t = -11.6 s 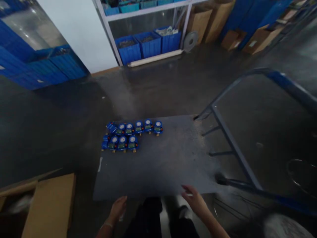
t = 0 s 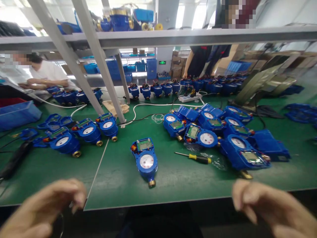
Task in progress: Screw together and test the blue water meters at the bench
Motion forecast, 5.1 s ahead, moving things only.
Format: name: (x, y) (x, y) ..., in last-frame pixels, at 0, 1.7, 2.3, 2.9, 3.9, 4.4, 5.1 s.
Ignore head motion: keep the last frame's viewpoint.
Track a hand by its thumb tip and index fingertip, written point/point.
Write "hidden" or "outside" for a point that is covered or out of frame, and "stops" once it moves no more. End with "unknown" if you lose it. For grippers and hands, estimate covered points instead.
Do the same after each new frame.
blue water meter with LCD: (146, 161) (152, 167) (150, 169) (149, 167) (148, 162) (149, 161) (151, 162)

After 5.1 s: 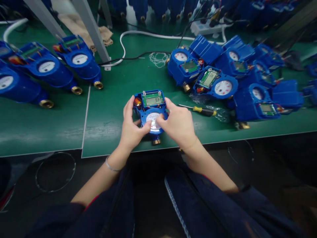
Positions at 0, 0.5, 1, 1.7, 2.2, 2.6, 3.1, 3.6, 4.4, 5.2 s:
yellow and black screwdriver: (200, 110) (200, 110) (200, 110) (200, 110) (198, 110) (205, 110) (181, 139) (181, 143) (182, 135) (185, 136)
left hand: (152, 124)/(135, 98) (153, 125)/(134, 98) (150, 122)/(133, 98) (147, 122)/(130, 98) (144, 136)/(154, 124) (149, 136)/(160, 130) (154, 129)/(154, 114) (152, 126)/(152, 113) (152, 127)/(151, 114) (155, 127)/(153, 114)
right hand: (161, 116)/(163, 99) (181, 168)/(178, 180) (179, 180)/(185, 181) (186, 165)/(188, 165) (208, 114)/(204, 108) (207, 117)/(205, 110) (181, 143)/(178, 139) (182, 147)/(179, 138) (183, 137)/(180, 129) (183, 138)/(181, 131)

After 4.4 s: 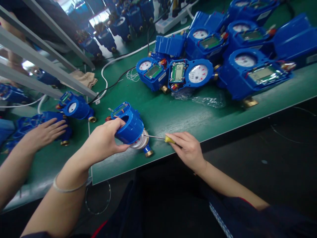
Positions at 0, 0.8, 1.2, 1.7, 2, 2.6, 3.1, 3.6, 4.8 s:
yellow and black screwdriver: (168, 139) (168, 141) (169, 139) (169, 140) (177, 138) (164, 148) (155, 151) (173, 140) (176, 119)
left hand: (130, 143)/(125, 132) (132, 143)/(126, 132) (132, 143)/(126, 132) (133, 143)/(126, 132) (132, 142)/(126, 133) (132, 142)/(128, 129) (132, 141)/(129, 127) (131, 140)/(129, 127) (127, 140)/(124, 124)
right hand: (171, 141)/(164, 134) (168, 143)/(163, 136) (171, 141)/(164, 135) (170, 144)/(164, 136) (175, 142)/(171, 135) (168, 148)/(162, 143) (165, 149)/(158, 145) (175, 141)/(170, 133) (136, 132)/(133, 136)

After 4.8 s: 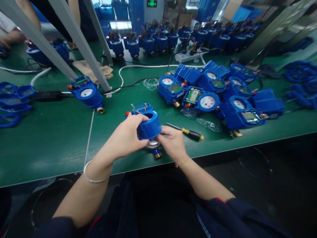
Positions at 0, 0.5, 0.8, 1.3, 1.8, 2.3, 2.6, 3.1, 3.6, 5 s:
blue water meter with LCD: (148, 127) (144, 127) (146, 125) (142, 125) (142, 125) (132, 125) (131, 124) (131, 123) (128, 123) (128, 124)
clear plastic film: hidden hidden hidden hidden hidden (188, 109) (202, 122) stops
left hand: (148, 138)/(149, 123) (147, 139)/(145, 125) (149, 138)/(144, 128) (143, 139)/(136, 126) (143, 141)/(132, 129) (132, 139)/(118, 121) (131, 137)/(115, 121) (130, 136)/(116, 118) (129, 136)/(116, 117) (131, 136)/(116, 120)
right hand: (154, 133)/(151, 136) (154, 130)/(152, 133) (154, 124)/(156, 131) (145, 137)/(145, 134) (149, 121)/(149, 124) (191, 106)/(190, 108) (204, 120)/(200, 122) (170, 126)/(167, 123) (126, 126)/(127, 127) (127, 128)/(124, 130)

